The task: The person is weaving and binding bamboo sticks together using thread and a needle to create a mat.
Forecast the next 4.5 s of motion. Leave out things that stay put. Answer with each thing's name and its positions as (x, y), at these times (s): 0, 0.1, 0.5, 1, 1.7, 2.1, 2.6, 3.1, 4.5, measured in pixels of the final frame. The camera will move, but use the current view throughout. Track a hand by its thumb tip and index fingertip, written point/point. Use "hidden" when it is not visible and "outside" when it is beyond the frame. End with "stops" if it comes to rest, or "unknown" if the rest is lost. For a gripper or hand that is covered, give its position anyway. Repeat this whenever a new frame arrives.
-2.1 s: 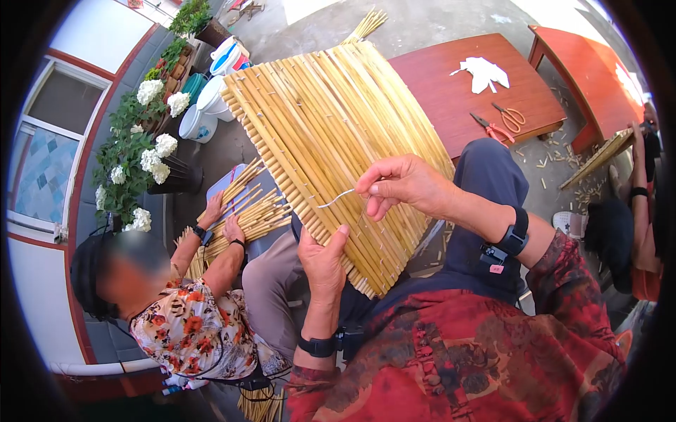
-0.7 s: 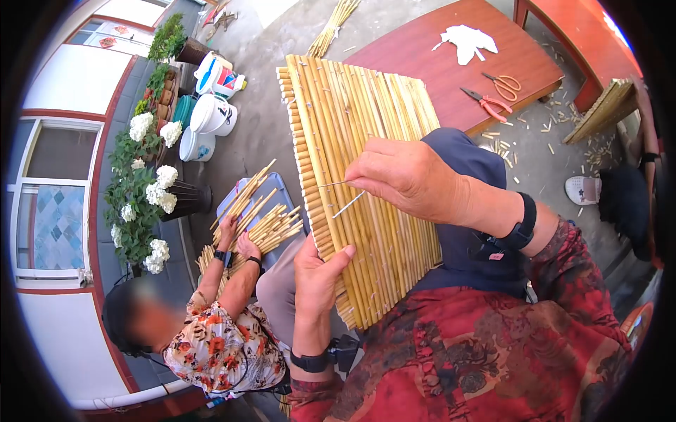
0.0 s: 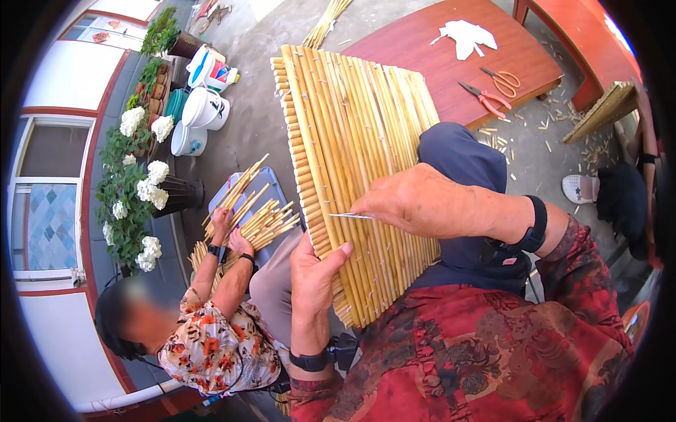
bamboo stick mat: (357, 164) (356, 164) hidden hidden (391, 171) (421, 186) (408, 187) (410, 187) (397, 176)
needle with white thread: (349, 215) (348, 215) (349, 215) (350, 215) (398, 225) (458, 235) (473, 240) (468, 235) hidden
right hand: (379, 216)/(369, 209) (379, 215)/(368, 209) (377, 215)/(366, 209) (375, 213)/(366, 209) (443, 234)/(425, 226) (476, 244)/(458, 233) (485, 251)/(465, 234) (481, 242)/(460, 229) (444, 229)/(435, 219)

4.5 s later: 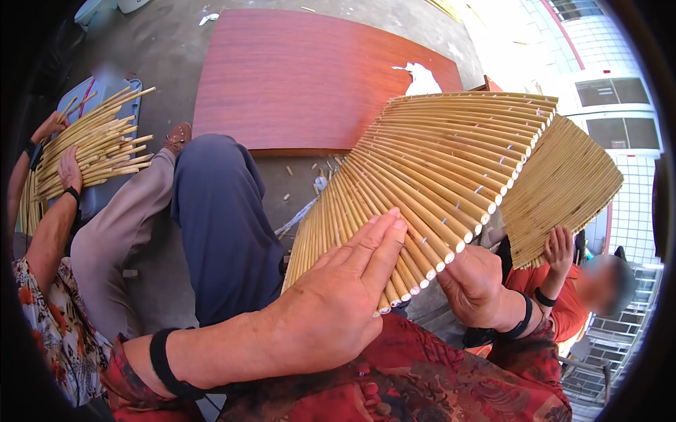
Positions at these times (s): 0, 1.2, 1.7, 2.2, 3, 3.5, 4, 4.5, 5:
bamboo stick mat: (407, 190) (428, 175) (425, 177) (414, 173) (330, 77) (306, 85) (295, 88) stops
needle with white thread: hidden (425, 255) (419, 251) (381, 205) hidden hidden hidden hidden hidden
red-handled pliers: (417, 143) (417, 143) (417, 143) (417, 143) (417, 143) (417, 143) (401, 134) (409, 128) (333, 192)
left hand: (370, 303)/(398, 220) (372, 296)/(403, 224) (371, 291)/(405, 221) (380, 293)/(409, 211) (313, 153)/(351, 125) (287, 159)/(308, 141) (272, 169)/(290, 147) (316, 204)/(306, 194) (337, 203)/(342, 204)
right hand: (427, 264)/(429, 253) (444, 257)/(430, 225) (434, 250)/(417, 236) (445, 224)/(419, 219) (384, 165)/(368, 160) (430, 143)/(428, 145) (413, 144)/(414, 144) (411, 140)/(413, 141) (341, 197)/(349, 194)

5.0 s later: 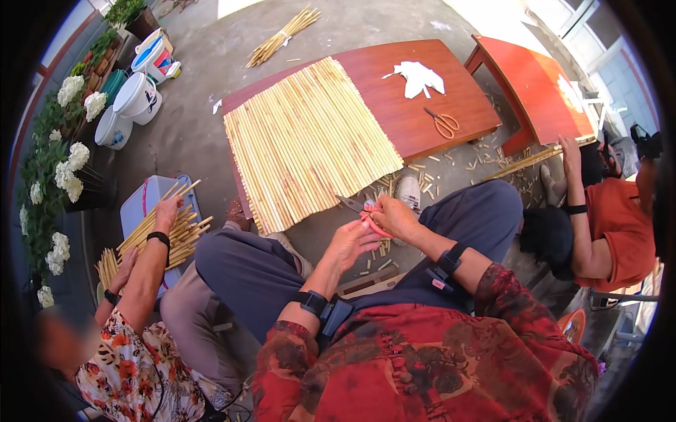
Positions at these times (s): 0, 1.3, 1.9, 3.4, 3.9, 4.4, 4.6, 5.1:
bamboo stick mat: (308, 142) (308, 142) (308, 142) (313, 139) (313, 141) (310, 141) (309, 141) (301, 158)
needle with white thread: hidden hidden hidden hidden (357, 174) (359, 169) (360, 168) (322, 203)
red-handled pliers: (364, 213) (359, 208) (353, 205) (359, 183) (409, 145) (408, 131) (412, 136) (412, 136)
left hand: (366, 221)/(374, 220) (364, 218)/(369, 215) (351, 212)/(359, 210) (336, 204)/(335, 199) (332, 206)/(330, 200) (337, 207)/(335, 198) (334, 204)/(332, 197) (315, 219)/(308, 206)
right hand: (370, 215)/(379, 210) (363, 209)/(374, 205) (364, 219)/(366, 202) (368, 204)/(374, 192) (411, 155)/(413, 151) (405, 143)/(413, 130) (363, 167)/(361, 159) (332, 212)/(334, 207)

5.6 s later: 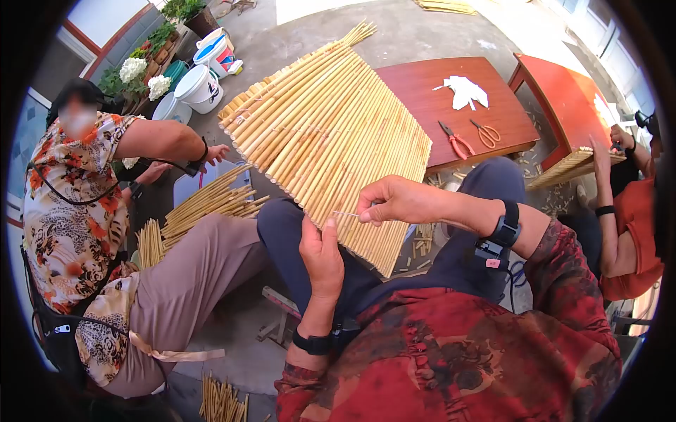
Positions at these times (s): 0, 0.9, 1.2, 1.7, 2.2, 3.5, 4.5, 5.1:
needle with white thread: (357, 215) (370, 217) (369, 208) (329, 176) (338, 211) (338, 213) (334, 213) (332, 213)
left hand: (327, 225)/(323, 206) (319, 214)/(321, 202) (318, 214)/(320, 199) (315, 215)/(318, 201) (320, 219)/(318, 203) (321, 220)/(320, 204) (319, 218)/(320, 202) (317, 215)/(317, 199)
right hand: (361, 224)/(365, 226) (362, 210)/(359, 214) (362, 198)/(344, 201) (342, 186)/(336, 181) (370, 214)/(354, 204) (348, 213)/(340, 205) stops

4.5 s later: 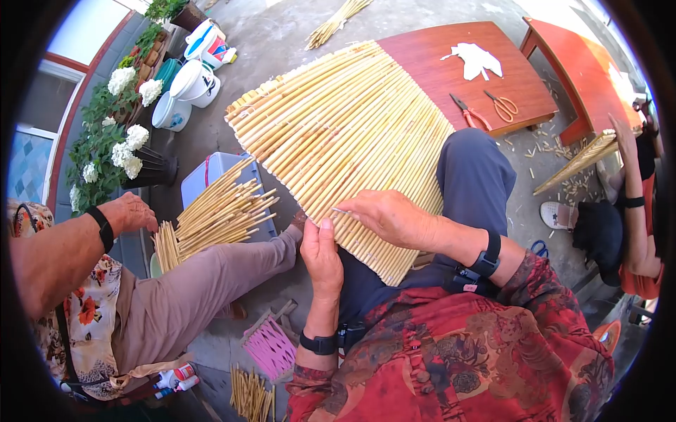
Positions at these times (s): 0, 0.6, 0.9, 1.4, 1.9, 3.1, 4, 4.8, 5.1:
bamboo stick mat: (346, 145) (346, 145) (346, 145) (346, 147) (357, 141) (500, 135) (479, 124) (469, 109) (486, 103)
needle with white thread: (342, 210) (339, 212) (338, 212) (336, 213) (320, 233) (455, 267) hidden hidden (387, 200)
left hand: (326, 221)/(325, 202) (323, 219)/(322, 200) (321, 218)/(322, 200) (323, 222)/(325, 204) (345, 262)/(326, 218) (417, 281)/(400, 224) (406, 274)/(386, 215) (408, 254)/(389, 209) (425, 253)/(414, 207)
right hand: (355, 217)/(340, 204) (355, 220)/(342, 209) (358, 223)/(343, 210) (357, 219)/(347, 212) (344, 237)/(331, 228) (462, 280)/(450, 264) (432, 257)/(423, 246) (412, 236)/(424, 224) (445, 234)/(447, 215)

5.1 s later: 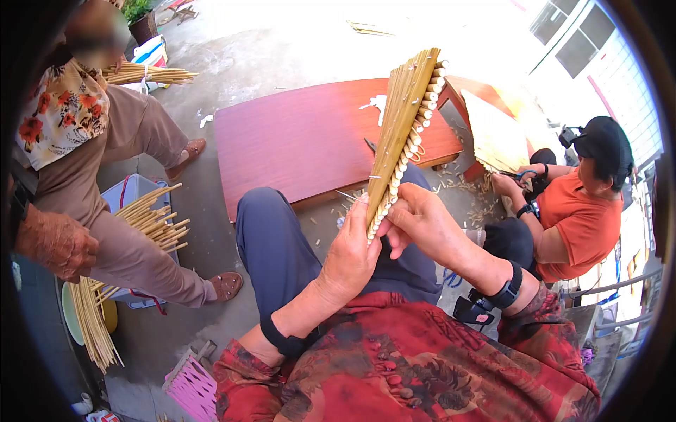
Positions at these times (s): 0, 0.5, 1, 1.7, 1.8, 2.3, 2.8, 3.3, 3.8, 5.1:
bamboo stick mat: (401, 142) (386, 117) (347, 125) (313, 159) (310, 160) stops
needle with white thread: (348, 195) (345, 161) hidden hidden hidden hidden hidden hidden hidden (296, 202)
red-handled pliers: (371, 146) (371, 146) (371, 146) (371, 146) (371, 146) (381, 156) (390, 159) (359, 221) (334, 220) (320, 213)
left hand: (372, 232)/(364, 199) (373, 204)/(368, 167) (337, 162)/(348, 141) (285, 206)/(293, 181) (282, 206)/(287, 181) (286, 218)/(282, 186) (349, 219)/(343, 219) (371, 223)/(375, 227) (342, 233)/(345, 233) (291, 202)/(298, 210)
right hand: (387, 208)/(384, 204) (447, 135)/(419, 122) (403, 140)/(383, 141) (377, 200)/(375, 205) (384, 183)/(383, 183) (389, 164)/(390, 159) (396, 163)/(394, 166) (365, 215)/(369, 219) (342, 216)/(347, 219) (333, 228)/(336, 214)

